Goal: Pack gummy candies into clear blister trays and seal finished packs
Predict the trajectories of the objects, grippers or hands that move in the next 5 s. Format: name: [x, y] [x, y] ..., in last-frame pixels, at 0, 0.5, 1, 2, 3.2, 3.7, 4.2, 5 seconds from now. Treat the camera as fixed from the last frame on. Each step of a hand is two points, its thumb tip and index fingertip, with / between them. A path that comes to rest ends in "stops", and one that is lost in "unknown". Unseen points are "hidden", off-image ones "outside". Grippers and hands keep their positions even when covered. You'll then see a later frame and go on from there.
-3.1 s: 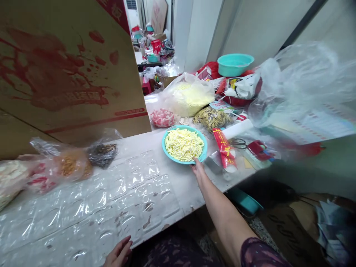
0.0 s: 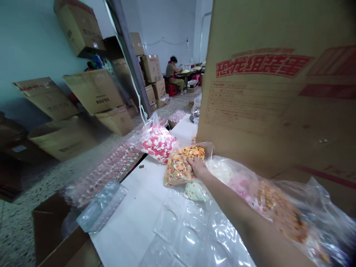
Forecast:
handful of orange pizza gummies: hidden [204, 157] [215, 161] outside [128, 246] [122, 244] outside outside
round pizza gummy: hidden hidden hidden hidden hidden [167, 238] [174, 204] [172, 203]
right hand: [194, 170]/[188, 161] [201, 158]/[201, 154] [206, 166]/[208, 161] outside unknown

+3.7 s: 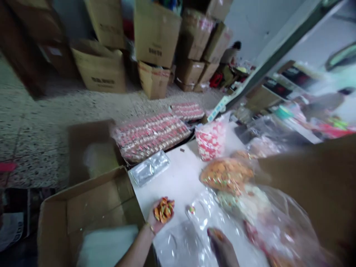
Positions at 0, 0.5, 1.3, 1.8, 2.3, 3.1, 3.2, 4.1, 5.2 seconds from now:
handful of orange pizza gummies: [164, 210] [152, 222] [157, 232] [163, 239] [147, 245] [159, 246] [162, 252] outside outside
round pizza gummy: [191, 210] [191, 210] [191, 210] [191, 210] [186, 221] [183, 241] stops
round pizza gummy: [214, 233] [209, 202] [206, 199] stops
left hand: [163, 201]/[166, 199] [152, 212]/[156, 208] [156, 220]/[162, 216] [162, 226]/[168, 223] [147, 231]/[154, 228] [159, 231]/[165, 230] [164, 235]/[169, 234] outside outside
right hand: [209, 231]/[210, 232] [207, 200]/[210, 203] [227, 237]/[220, 222] [208, 226]/[204, 216] [188, 221]/[185, 216] [185, 250]/[180, 240] [186, 251]/[184, 237] outside/[193, 262] outside

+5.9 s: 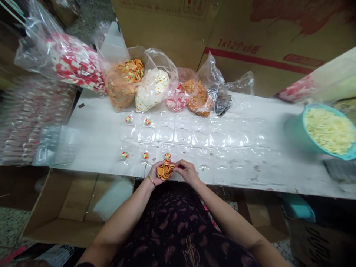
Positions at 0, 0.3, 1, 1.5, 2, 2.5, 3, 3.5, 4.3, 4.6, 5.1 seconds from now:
handful of orange pizza gummies: [165, 171] [165, 168] [164, 165] [171, 164] [177, 164] [177, 164] [178, 163] [154, 165] [158, 148] [157, 151] [145, 159]
round pizza gummy: hidden [183, 158] [186, 157] [178, 157] [170, 158] stops
round pizza gummy: hidden hidden hidden hidden [195, 159] [203, 159] [186, 158] stops
round pizza gummy: hidden hidden hidden hidden hidden hidden [188, 159] [184, 123] stops
round pizza gummy: hidden hidden hidden hidden hidden hidden hidden hidden hidden [166, 130] [165, 123]
left hand: [165, 162]/[169, 161] [165, 160]/[171, 159] [163, 157]/[168, 156] [170, 156]/[173, 155] [179, 157]/[181, 155] [178, 157]/[181, 155] [180, 156]/[182, 155] [154, 157]/[156, 153] [158, 142]/[163, 137] [158, 145]/[162, 139] [145, 151]/[149, 146]
right hand: [173, 169]/[175, 168] [186, 159]/[187, 160] [191, 163]/[186, 159] [181, 159]/[180, 161] [201, 158]/[198, 158] [206, 166]/[202, 159] [189, 157]/[188, 157] [186, 121]/[184, 120] [169, 133]/[167, 131] [169, 129]/[166, 129] [169, 125]/[163, 124]

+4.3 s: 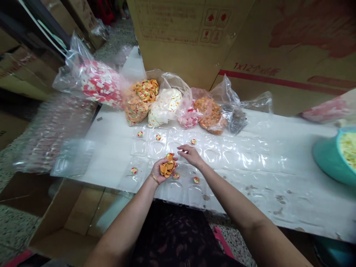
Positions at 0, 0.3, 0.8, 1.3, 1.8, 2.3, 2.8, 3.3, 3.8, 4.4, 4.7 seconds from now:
handful of orange pizza gummies: [168, 168] [167, 170] [154, 178] [169, 179] [199, 197] [220, 198] [222, 197] [233, 196] [242, 198] [244, 197] [250, 193]
round pizza gummy: hidden [177, 148] [175, 139] stops
round pizza gummy: hidden hidden hidden hidden hidden hidden hidden hidden [257, 197] [278, 186] [286, 190]
left hand: [168, 161]/[173, 156] [168, 164]/[172, 158] [155, 170]/[159, 164] [172, 170]/[176, 167] [201, 189]/[203, 183] [222, 188]/[225, 185] [224, 191]/[226, 187] [235, 189]/[238, 185] [244, 191]/[247, 188] [248, 191]/[249, 186] [253, 186]/[255, 183]
right hand: [180, 151]/[177, 149] [180, 148]/[177, 147] [179, 142]/[173, 140] [177, 172]/[173, 170] [241, 188]/[235, 185] [234, 198]/[229, 189] [267, 189]/[262, 187] [262, 191]/[254, 185] [262, 197]/[259, 194] [282, 197]/[273, 188] [267, 198]/[263, 189]

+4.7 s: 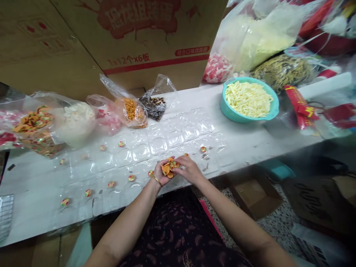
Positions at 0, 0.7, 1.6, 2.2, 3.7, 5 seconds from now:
handful of orange pizza gummies: [169, 168] [166, 170] [165, 169] [123, 188] [149, 174] [166, 155]
left hand: [169, 161]/[174, 157] [166, 163]/[169, 160] [164, 164]/[170, 160] [122, 181]/[126, 175] [146, 167]/[150, 163] [162, 150]/[165, 146]
right hand: [177, 167]/[174, 161] [221, 146]/[220, 145] [168, 160]/[165, 161] [143, 142]/[140, 142] [160, 133]/[156, 134] [171, 139]/[166, 138]

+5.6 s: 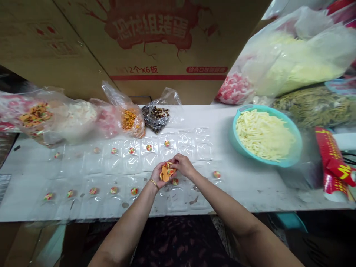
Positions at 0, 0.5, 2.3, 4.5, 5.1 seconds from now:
handful of orange pizza gummies: [167, 171] [162, 173] [36, 160] hidden hidden
round pizza gummy: hidden [186, 140] [177, 142] stops
handful of white fried-egg gummies: hidden hidden hidden [59, 123] [101, 173]
left hand: [166, 163]/[171, 161] [162, 165]/[166, 163] [20, 158]/[27, 148] [57, 114]/[60, 115] [102, 165]/[103, 164]
right hand: [171, 166]/[172, 165] [189, 141]/[186, 140] unknown

